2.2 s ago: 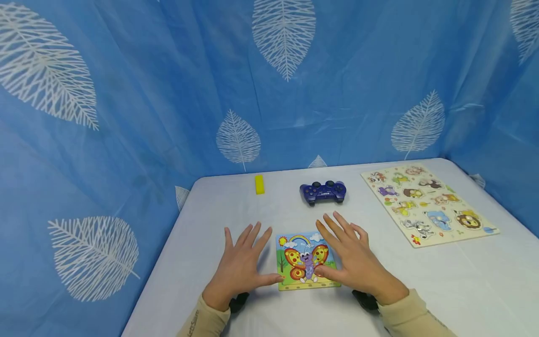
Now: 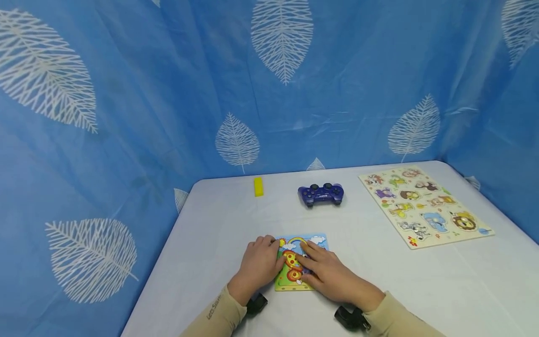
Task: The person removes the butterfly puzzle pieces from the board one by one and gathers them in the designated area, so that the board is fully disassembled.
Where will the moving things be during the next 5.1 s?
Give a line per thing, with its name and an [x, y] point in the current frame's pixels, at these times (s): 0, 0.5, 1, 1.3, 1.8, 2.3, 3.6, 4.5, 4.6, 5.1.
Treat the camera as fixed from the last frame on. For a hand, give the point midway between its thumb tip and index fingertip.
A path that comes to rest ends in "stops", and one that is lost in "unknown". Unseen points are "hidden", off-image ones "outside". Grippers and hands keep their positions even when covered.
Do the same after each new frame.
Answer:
sun puzzle piece: [286, 245] [285, 245] [285, 245] [285, 245] [287, 244] [290, 245] [236, 236] [231, 248] stops
left hand: [285, 251] [286, 250] [286, 249] [287, 249] [289, 247] [291, 248] [239, 239] [232, 252] stops

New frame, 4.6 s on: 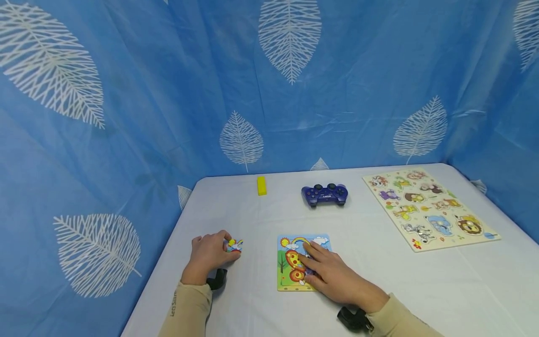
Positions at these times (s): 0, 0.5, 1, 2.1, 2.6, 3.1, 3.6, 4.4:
left hand: [235, 250] [235, 250] [235, 250] [299, 249] [300, 249] [300, 249] [301, 246] [295, 237]

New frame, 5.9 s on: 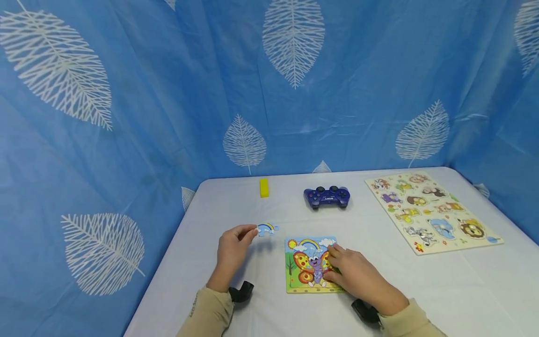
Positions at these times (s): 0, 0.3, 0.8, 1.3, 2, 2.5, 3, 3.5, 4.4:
rainbow puzzle piece: [265, 229] [265, 232] [259, 244] stops
left hand: [259, 231] [258, 233] [252, 241] [252, 245] [255, 246] [254, 247] [259, 242] [291, 243] [324, 248]
right hand: [327, 269] [327, 268] [327, 270] [330, 268] [337, 271] stops

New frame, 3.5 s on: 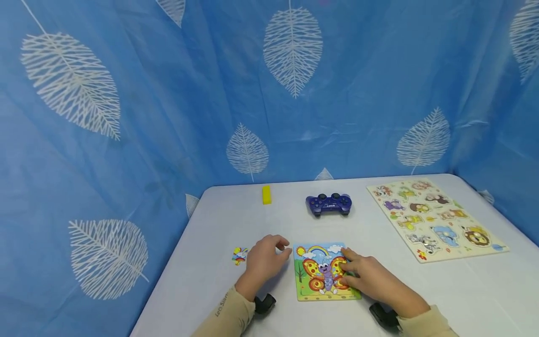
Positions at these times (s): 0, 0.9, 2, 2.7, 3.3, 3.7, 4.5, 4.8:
cloud puzzle piece: [335, 252] [335, 252] [335, 251] [336, 251] [337, 251] [336, 251] [284, 252] [284, 253]
left hand: [293, 250] [326, 254] [333, 260] [335, 258] [335, 257] [334, 255] [281, 255] [282, 257]

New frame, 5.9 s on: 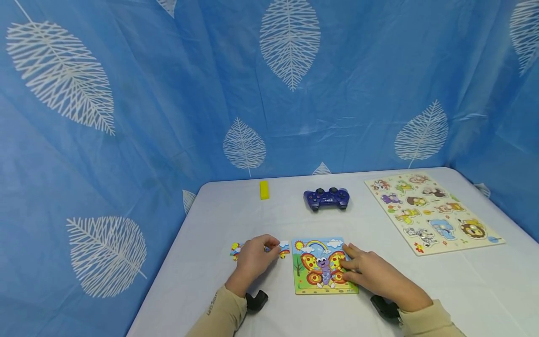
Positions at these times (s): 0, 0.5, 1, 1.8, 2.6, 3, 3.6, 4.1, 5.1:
left hand: [283, 250] [300, 261] [303, 265] stops
right hand: [343, 273] [319, 256] [314, 273] [317, 270] [317, 270] [317, 270] [317, 270] [318, 270] [318, 281]

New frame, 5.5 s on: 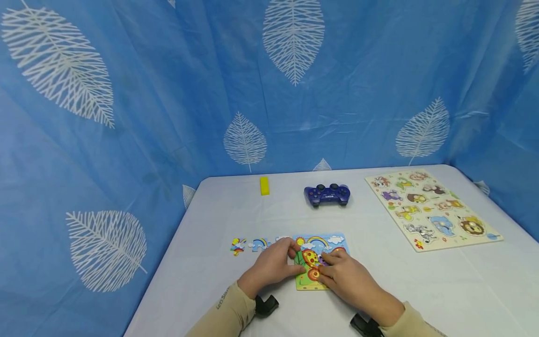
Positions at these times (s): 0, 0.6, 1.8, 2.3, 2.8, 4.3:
butterfly wing puzzle piece: [307, 257] [309, 257] [278, 247] [231, 267] stops
left hand: [305, 262] [306, 261] [272, 252] [226, 271] [229, 273] [320, 255]

